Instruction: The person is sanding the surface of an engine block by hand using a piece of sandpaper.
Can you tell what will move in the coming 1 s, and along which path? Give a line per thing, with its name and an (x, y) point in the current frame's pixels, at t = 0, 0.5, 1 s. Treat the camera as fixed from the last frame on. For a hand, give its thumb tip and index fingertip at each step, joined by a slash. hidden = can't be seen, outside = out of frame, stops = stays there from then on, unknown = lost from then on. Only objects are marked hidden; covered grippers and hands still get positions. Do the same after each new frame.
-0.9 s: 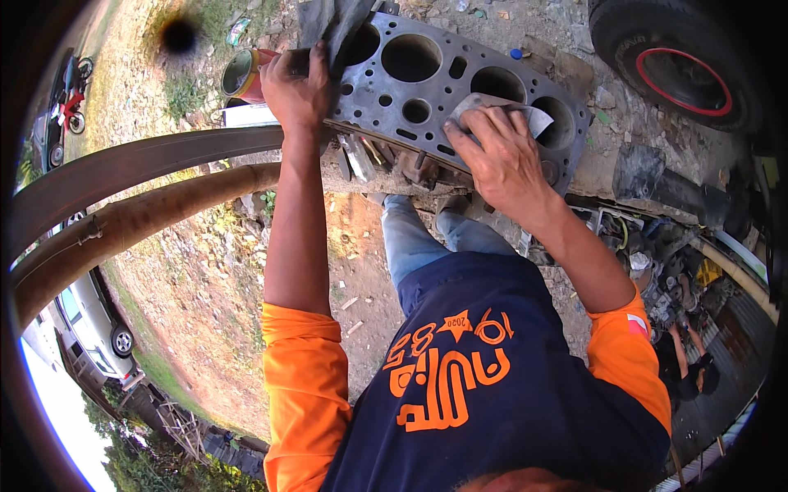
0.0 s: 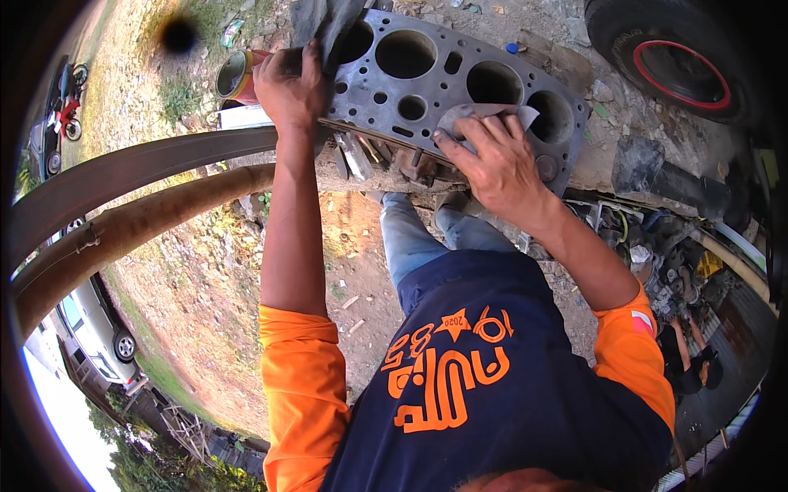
gray piece of sandpaper: (486, 114) (498, 114) (511, 66)
right hand: (466, 156)/(448, 137) (480, 149)/(459, 126) (475, 97)/(463, 78)

